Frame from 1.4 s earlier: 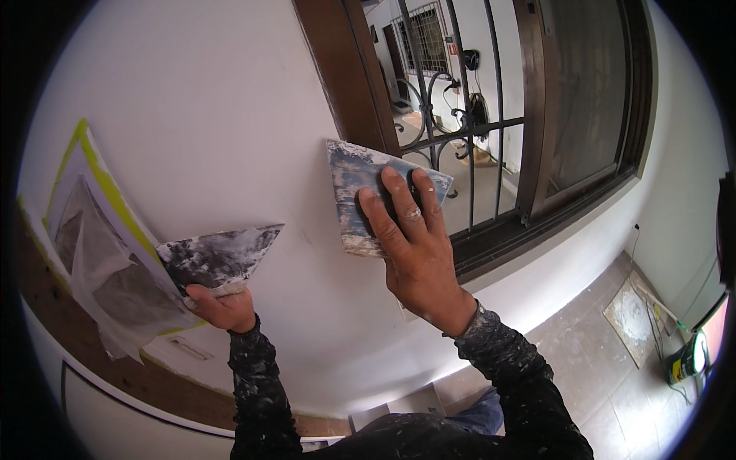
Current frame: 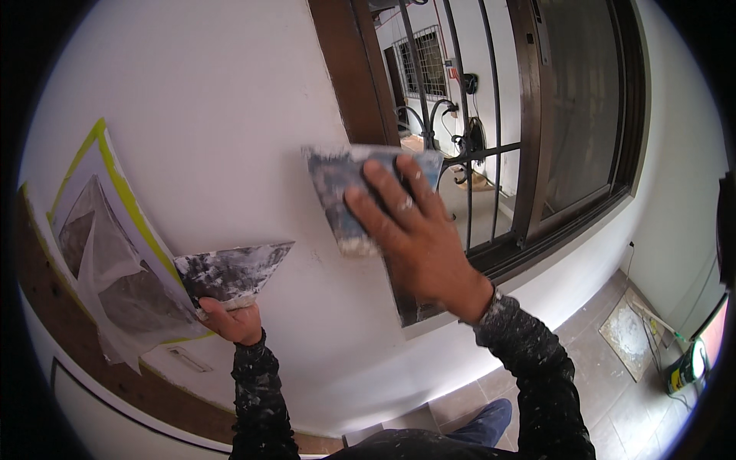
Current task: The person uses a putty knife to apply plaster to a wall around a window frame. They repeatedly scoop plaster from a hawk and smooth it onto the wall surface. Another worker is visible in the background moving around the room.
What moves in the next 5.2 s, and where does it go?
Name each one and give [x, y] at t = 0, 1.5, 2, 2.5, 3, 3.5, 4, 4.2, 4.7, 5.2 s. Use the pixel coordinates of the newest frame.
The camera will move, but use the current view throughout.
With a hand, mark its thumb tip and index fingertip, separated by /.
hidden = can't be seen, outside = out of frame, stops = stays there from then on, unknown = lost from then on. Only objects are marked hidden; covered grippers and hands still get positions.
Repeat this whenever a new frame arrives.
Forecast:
dark plaster-mottled wide scraper: [230, 274] [235, 271] [235, 270] [236, 269] [236, 268] [236, 266] [223, 245] [247, 243] [417, 307] [420, 337]
blue-gray steel putty knife: [359, 190] [352, 118] [350, 161] [361, 214] [407, 37] [395, 100] [414, 231] [457, 272] [446, 353] [472, 315]
left hand: [231, 275]/[197, 299] [229, 280]/[199, 283] [235, 273]/[197, 281] [234, 270]/[200, 296] [234, 268]/[201, 292] [231, 271]/[202, 293] [218, 264]/[201, 254] [236, 256]/[237, 240] [400, 323]/[416, 313] [408, 328]/[411, 304]
right hand: [391, 228]/[347, 192] [404, 161]/[352, 119] [395, 182]/[355, 152] [404, 212]/[362, 186] [420, 74]/[396, 68] [401, 149]/[391, 135] [434, 272]/[428, 242] [467, 303]/[459, 275] [466, 364]/[444, 345] [491, 341]/[470, 317]

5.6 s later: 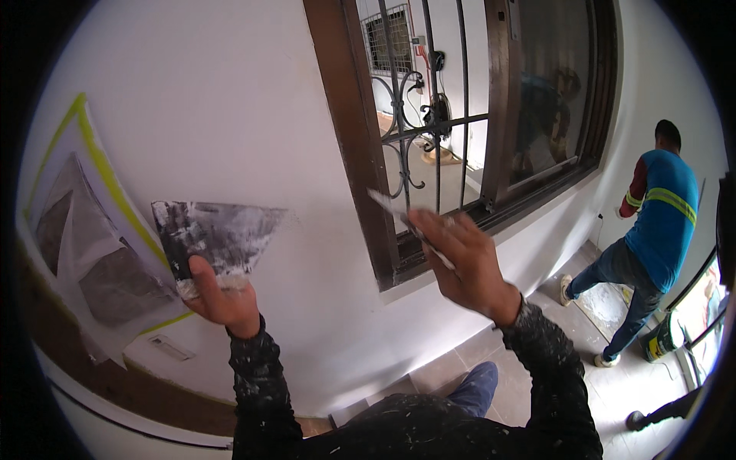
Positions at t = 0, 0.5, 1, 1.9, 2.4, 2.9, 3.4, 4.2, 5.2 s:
dark plaster-mottled wide scraper: [216, 238] [225, 233] [229, 237] [236, 241] [231, 237] [231, 236] [241, 223] [312, 232] [209, 202]
blue-gray steel putty knife: [408, 221] [369, 135] [365, 144] [351, 133] [402, 81] [379, 163] [412, 209] [379, 251] [371, 122]
left hand: [213, 257]/[191, 240] [225, 239]/[192, 257] [230, 241]/[196, 251] [238, 243]/[198, 237] [232, 238]/[198, 252] [231, 238]/[197, 257] [232, 238]/[216, 222] [279, 243]/[283, 223] [176, 236]/[179, 201]
right hand: [436, 264]/[413, 222] [386, 173]/[360, 138] [384, 186]/[356, 149] [365, 177]/[336, 137] [414, 117]/[408, 94] [386, 190]/[380, 153] [409, 252]/[406, 199] [418, 265]/[380, 255] [392, 156]/[359, 117]

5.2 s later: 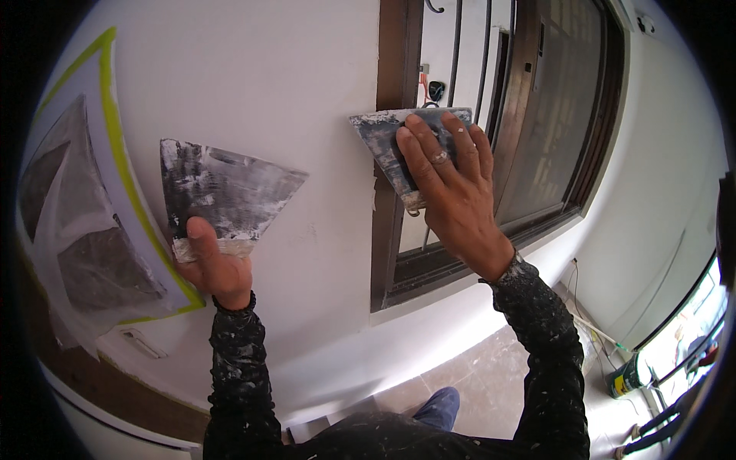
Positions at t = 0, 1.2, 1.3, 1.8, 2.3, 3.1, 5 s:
dark plaster-mottled wide scraper: [222, 195] [222, 197] [224, 196] [233, 187] [266, 283] [287, 261] [229, 232]
blue-gray steel putty knife: [405, 147] [412, 250] [414, 234] [473, 98] [419, 195] [408, 290] [370, 267]
left hand: [180, 226]/[186, 186] [190, 223]/[178, 188] [186, 221]/[182, 184] [199, 210]/[193, 182] [230, 274]/[245, 246] [260, 267]/[260, 239] [191, 257]/[195, 214]
right hand: [415, 184]/[399, 141] [440, 255]/[420, 237] [450, 239]/[425, 222] [478, 143]/[466, 104] [419, 244]/[399, 204] [417, 318]/[405, 291] [362, 298]/[351, 264]

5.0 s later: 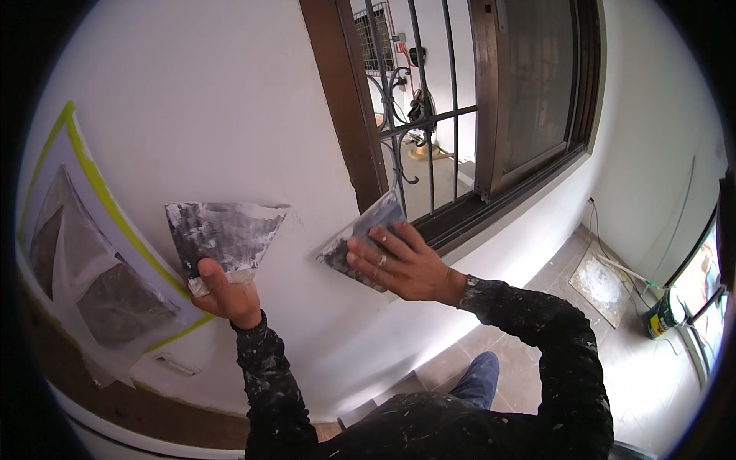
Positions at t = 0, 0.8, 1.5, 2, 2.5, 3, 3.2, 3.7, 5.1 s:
blue-gray steel putty knife: [366, 239] [374, 216] [413, 253] [390, 170] [403, 226] [380, 188] [394, 173] [383, 119] [417, 240]
right hand: [366, 272]/[344, 240] [378, 256]/[353, 225] [424, 258]/[415, 245] [419, 169]/[398, 162] [419, 234]/[413, 225] [392, 183]/[404, 190] [405, 184]/[408, 185] [401, 144]/[393, 128] [422, 245]/[410, 232]

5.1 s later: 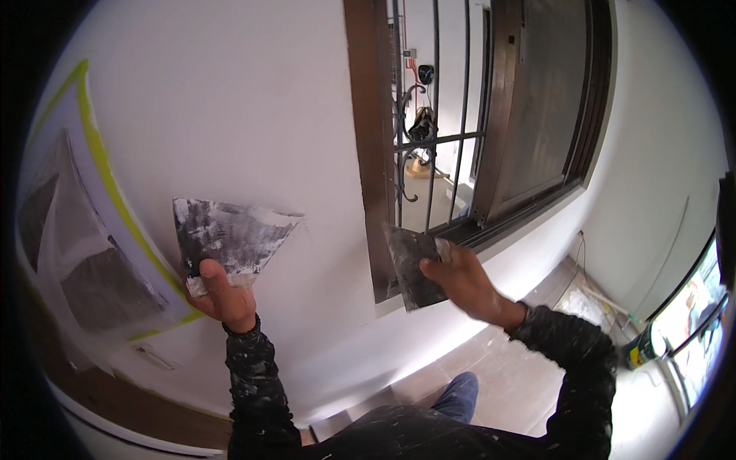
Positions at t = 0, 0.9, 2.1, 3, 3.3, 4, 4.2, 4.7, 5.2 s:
dark plaster-mottled wide scraper: [229, 239] [240, 249] [249, 262] [291, 267] [267, 305] [287, 281] [310, 273] [245, 241] [250, 241]
blue-gray steel putty knife: [416, 264] [417, 203] [407, 274] [345, 294] [402, 186] [404, 251] [389, 264] [408, 238] [405, 219]
left hand: [198, 268]/[195, 227] [214, 265]/[210, 233] [223, 289]/[228, 262] [270, 287]/[275, 257] [234, 302]/[244, 274] [256, 277]/[260, 249] [288, 282]/[285, 250] [220, 265]/[211, 231] [223, 265]/[215, 230]
right hand: [422, 269]/[410, 256] [420, 252]/[400, 220] [418, 276]/[410, 259] [395, 344]/[352, 331] [410, 239]/[381, 206] [433, 281]/[407, 255] [422, 304]/[387, 286] [415, 241]/[416, 232] [415, 207]/[412, 201]

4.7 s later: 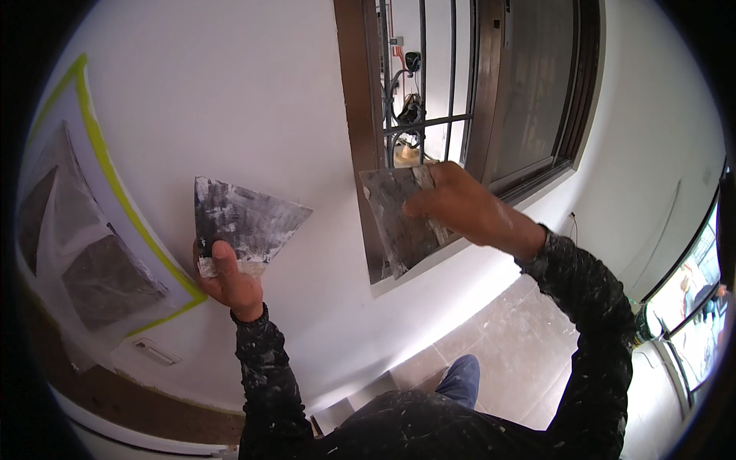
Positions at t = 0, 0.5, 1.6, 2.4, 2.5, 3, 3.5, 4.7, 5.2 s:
dark plaster-mottled wide scraper: [241, 224] [246, 224] [249, 223] [247, 292] [243, 293] [293, 314] [344, 366] [539, 289] [578, 227]
blue-gray steel putty knife: [403, 213] [399, 193] [393, 216] [387, 185] [417, 139] [436, 302] [404, 339] [505, 445] [562, 330]
left hand: [218, 249]/[208, 217] [221, 248]/[211, 216] [222, 245]/[223, 220] [208, 271]/[223, 250] [205, 272]/[219, 251] [267, 304]/[270, 286] [331, 352]/[336, 341] [538, 264]/[542, 278] [574, 214]/[579, 220]
right hand: [409, 215]/[410, 208] [408, 181]/[404, 177] [418, 247]/[385, 231] [406, 167]/[379, 146] [435, 130]/[415, 95] [452, 337]/[444, 321] [418, 357]/[408, 337] [507, 447]/[507, 453] [564, 335]/[562, 343]

